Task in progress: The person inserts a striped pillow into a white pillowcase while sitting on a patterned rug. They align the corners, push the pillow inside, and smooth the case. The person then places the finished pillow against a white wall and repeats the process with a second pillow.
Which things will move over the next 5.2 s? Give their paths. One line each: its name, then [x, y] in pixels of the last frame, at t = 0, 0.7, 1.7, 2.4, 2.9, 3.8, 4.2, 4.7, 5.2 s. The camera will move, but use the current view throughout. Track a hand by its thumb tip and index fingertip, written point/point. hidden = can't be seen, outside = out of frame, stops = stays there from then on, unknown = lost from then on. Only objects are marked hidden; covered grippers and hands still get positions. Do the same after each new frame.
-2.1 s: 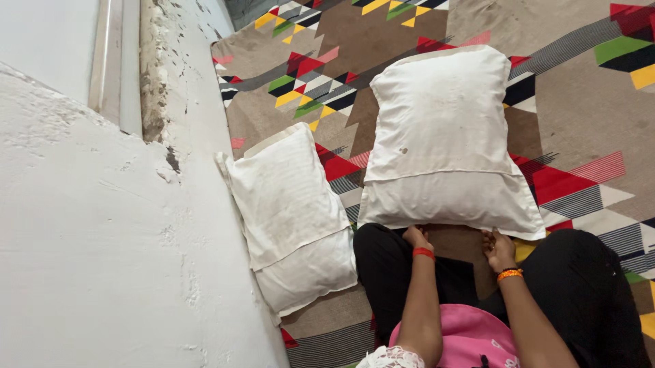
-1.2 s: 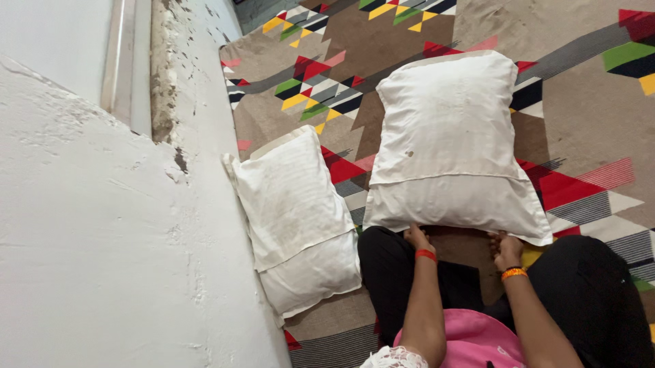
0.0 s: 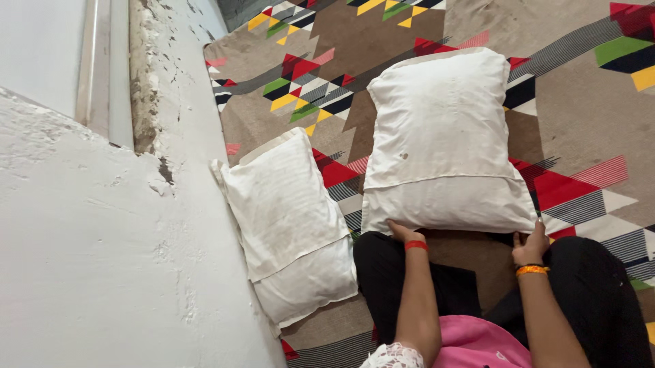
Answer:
large white pillow with a stain: [443, 146] [442, 139] [426, 141] [429, 127] [424, 129] [406, 146] [403, 142] [423, 122] [430, 135]
left hand: [382, 215]/[389, 224] [369, 189]/[364, 191] [355, 183]/[341, 186] [348, 168]/[346, 157] [410, 137]/[407, 116] [418, 105]/[413, 84] [405, 110]/[405, 89] [413, 151]/[407, 130] [432, 158]/[427, 137]
right hand: [540, 215]/[534, 218] [534, 205]/[545, 200] [504, 171]/[520, 168] [535, 151]/[544, 137] [409, 147]/[416, 119] [433, 112]/[431, 85] [403, 128]/[409, 101] [430, 165]/[435, 138] [444, 171]/[448, 149]

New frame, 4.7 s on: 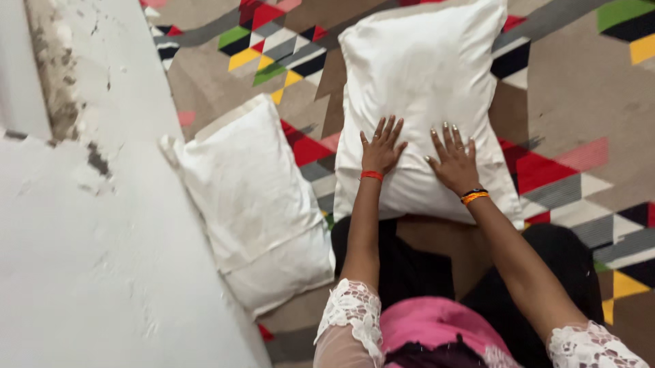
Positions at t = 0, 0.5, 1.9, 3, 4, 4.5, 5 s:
large white pillow with a stain: [420, 110] [429, 127] [441, 122] [459, 135] [449, 142] [450, 133] [442, 140]
left hand: [408, 143]/[402, 119] [432, 153]/[427, 130] [420, 210]/[418, 202] [424, 214]/[409, 203] [368, 197]/[358, 196] [361, 193]/[355, 186] [359, 189]/[352, 188]
right hand: [427, 158]/[434, 130] [445, 166]/[449, 143] [467, 230]/[463, 215] [474, 231]/[471, 226] [534, 192]/[544, 189] [551, 187]/[559, 187] [523, 191]/[529, 189]

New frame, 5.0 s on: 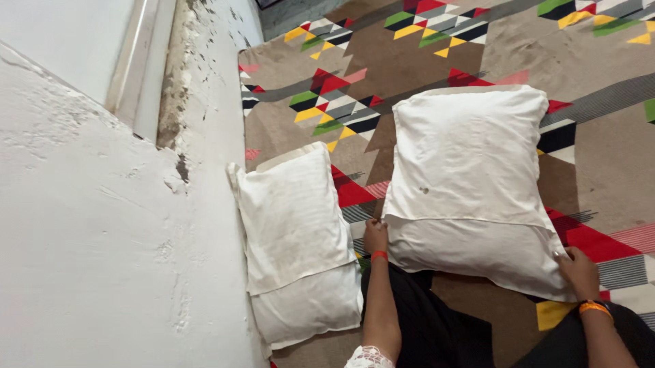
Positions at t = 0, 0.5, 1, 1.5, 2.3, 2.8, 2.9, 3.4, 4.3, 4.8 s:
large white pillow with a stain: [468, 187] [470, 188] [467, 194] [464, 197] [451, 174] [456, 170] [456, 174] [463, 175] [471, 177] [469, 167]
left hand: [384, 222]/[376, 222] [388, 217]/[380, 229] [382, 261]/[373, 260] [372, 244]/[359, 230] [440, 220]/[431, 198] [444, 212]/[435, 191] [445, 207]/[434, 189] [449, 174]/[446, 154] [441, 226]/[434, 204] [461, 217]/[455, 195]
right hand: [550, 246]/[557, 247] [555, 255]/[563, 257] [557, 288]/[556, 269] [570, 264]/[581, 254] [455, 227]/[465, 201] [461, 219]/[471, 193] [472, 213]/[483, 188] [451, 185]/[470, 160] [512, 247]/[534, 224] [462, 223]/[463, 201]

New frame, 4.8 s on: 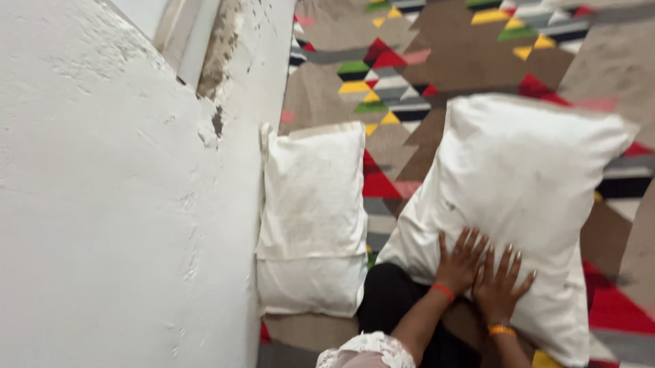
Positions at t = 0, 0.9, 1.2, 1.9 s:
large white pillow with a stain: [512, 215] [472, 227] stops
small white striped pillow: [313, 220] [313, 220] [324, 221] [327, 219]
left hand: [483, 260]/[485, 237] [353, 248]/[348, 230] [299, 256]/[277, 248] [272, 238]/[271, 253]
right hand: [483, 267]/[493, 246] [389, 241]/[406, 224] [349, 267]/[371, 246] [365, 236]/[367, 240]

